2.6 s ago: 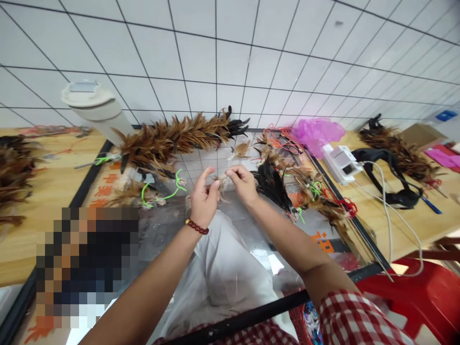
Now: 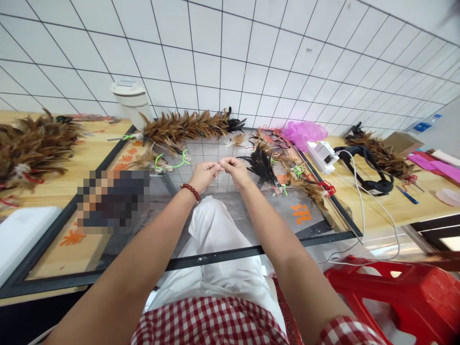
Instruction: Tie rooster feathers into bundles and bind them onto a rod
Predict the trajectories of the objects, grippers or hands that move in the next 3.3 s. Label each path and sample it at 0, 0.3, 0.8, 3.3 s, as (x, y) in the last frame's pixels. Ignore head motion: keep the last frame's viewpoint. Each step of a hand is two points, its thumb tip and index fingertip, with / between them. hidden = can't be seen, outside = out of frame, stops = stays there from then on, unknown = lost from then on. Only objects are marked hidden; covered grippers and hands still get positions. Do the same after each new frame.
left hand: (225, 165)/(220, 173) (225, 166)/(221, 172) (223, 166)/(222, 172) (175, 112)/(175, 110)

